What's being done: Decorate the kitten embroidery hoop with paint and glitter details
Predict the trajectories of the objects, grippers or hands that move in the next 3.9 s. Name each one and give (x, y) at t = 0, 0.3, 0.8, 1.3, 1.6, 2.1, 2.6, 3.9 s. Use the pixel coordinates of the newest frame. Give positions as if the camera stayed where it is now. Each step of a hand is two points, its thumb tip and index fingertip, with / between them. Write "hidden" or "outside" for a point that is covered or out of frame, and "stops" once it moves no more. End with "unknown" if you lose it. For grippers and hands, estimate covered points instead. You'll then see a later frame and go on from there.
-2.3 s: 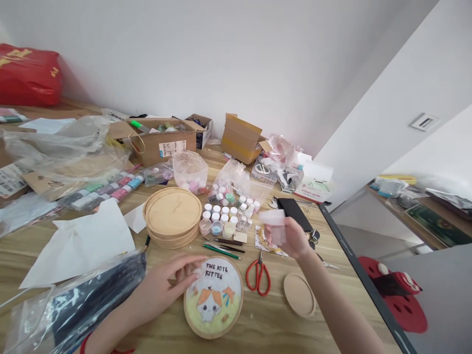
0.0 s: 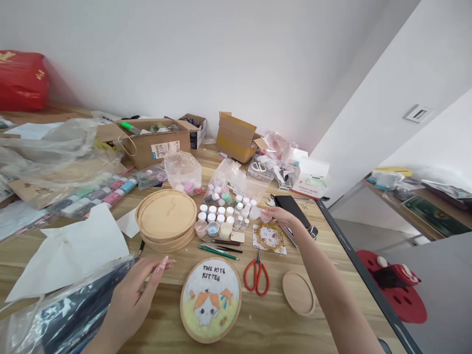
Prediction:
glue tube: (290, 234) (290, 234) (290, 234) (288, 230) (290, 225) (280, 223) (281, 223) (287, 238)
left hand: (164, 269)/(169, 265) (160, 267)/(166, 264) (160, 267)/(170, 265) (177, 257)/(187, 266) (170, 260)/(179, 271) (166, 260)/(175, 262) (169, 261)/(177, 264) (171, 260)/(177, 265)
right hand: (261, 211)/(260, 214) (261, 210)/(261, 213) (291, 200)/(287, 205) (293, 241)/(295, 238) (291, 232)/(295, 239) (288, 235)/(287, 232) (282, 233)/(288, 234) (312, 239)/(313, 245)

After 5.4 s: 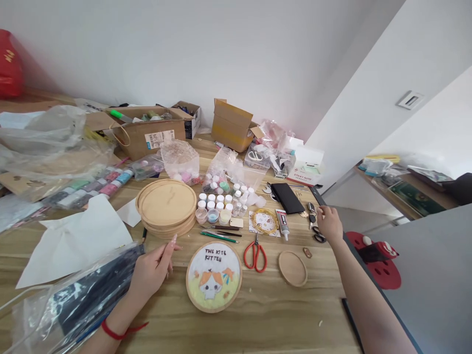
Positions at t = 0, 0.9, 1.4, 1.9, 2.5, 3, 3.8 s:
black-handled scissors: (318, 233) (315, 222) stops
small brown oval piece: (307, 252) (307, 252) (307, 250) (317, 230) hidden hidden hidden
small round wooden tray: (293, 268) (293, 268) (293, 268) (293, 268) (293, 268) (295, 267) (306, 254)
left hand: (174, 245)/(178, 251) (177, 249)/(182, 255) (178, 249)/(183, 254) (176, 248)/(181, 253) (176, 248)/(181, 253) (176, 248)/(181, 252) (190, 248)/(196, 250)
right hand: (319, 211)/(319, 209) (314, 236)/(315, 235) (304, 249)/(305, 248) (312, 226)/(316, 228) (310, 229)/(313, 226) (289, 274)/(298, 251) (313, 249)/(307, 249)

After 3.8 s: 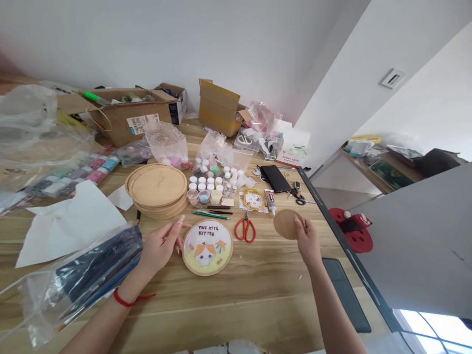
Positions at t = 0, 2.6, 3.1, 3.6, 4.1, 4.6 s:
small round wooden tray: (288, 224) (271, 261) (264, 263) stops
clear zip bag of dark sheets: (92, 270) (92, 270) (85, 276) (102, 258) (118, 242) (165, 248)
left hand: (182, 223)/(188, 226) (252, 262)/(262, 263) (151, 255)/(147, 246) unknown
right hand: (294, 219)/(290, 220) (262, 271)/(280, 240) (271, 265)/(279, 244) (266, 255)/(261, 252) (222, 252)/(212, 250) (182, 252)/(181, 246)

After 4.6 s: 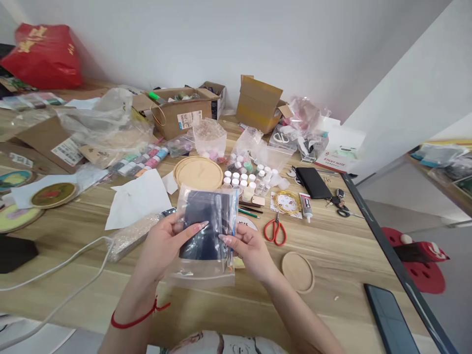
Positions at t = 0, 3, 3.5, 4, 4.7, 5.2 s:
clear zip bag of dark sheets: (205, 232) (197, 240) (175, 243) (169, 193) (165, 155) (166, 166)
left hand: (204, 223)/(198, 213) (176, 231)/(171, 230) (146, 222)/(165, 233) unknown
right hand: (223, 239)/(219, 233) (212, 231)/(208, 229) (187, 234)/(192, 230) (215, 228)/(220, 225) (261, 239)/(259, 238) (271, 237)/(269, 235)

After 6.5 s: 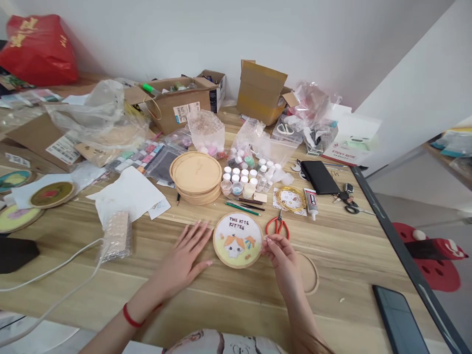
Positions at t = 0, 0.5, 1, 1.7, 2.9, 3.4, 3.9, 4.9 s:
red-handled scissors: (278, 225) (278, 225) (278, 225) (278, 225) (278, 225) (278, 225) (278, 225) (294, 214)
left hand: (201, 254)/(207, 226) (208, 237)/(206, 214) (221, 220)/(220, 204) (197, 239)/(200, 215) (181, 241)/(172, 214) (165, 228)/(162, 203) (160, 228)/(149, 202) (201, 226)/(207, 217)
right hand: (270, 240)/(269, 238) (277, 239)/(276, 237) (278, 240)/(277, 238) (275, 241)/(274, 239) (176, 201)/(154, 206) (170, 201)/(151, 198) (226, 227)/(217, 217) (293, 217)/(300, 211)

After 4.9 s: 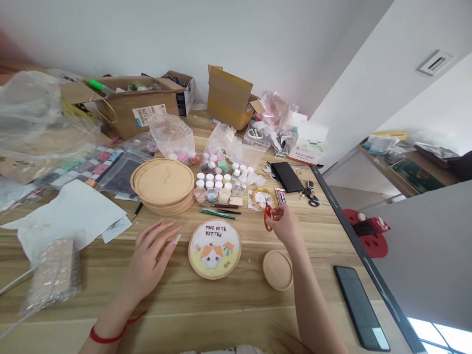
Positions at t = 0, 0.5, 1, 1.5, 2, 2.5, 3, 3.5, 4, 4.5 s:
small round wooden tray: (278, 269) (278, 269) (277, 268) (272, 256) (273, 249) (279, 228) stops
red-handled scissors: (268, 214) (265, 201) stops
left hand: (174, 243)/(180, 231) (176, 245)/(181, 233) (157, 235)/(162, 224) (162, 239)/(167, 229) (161, 238)/(166, 228) (172, 245)/(174, 231) (194, 275)/(182, 225) (204, 282)/(198, 226) stops
right hand: (267, 218)/(273, 212) (270, 198)/(273, 197) (273, 281)/(284, 250) (281, 238)/(290, 225) (273, 261)/(280, 235) (308, 234)/(315, 234) (283, 259)/(289, 260) (231, 276)/(250, 222) (231, 275)/(250, 225) (232, 274)/(250, 226)

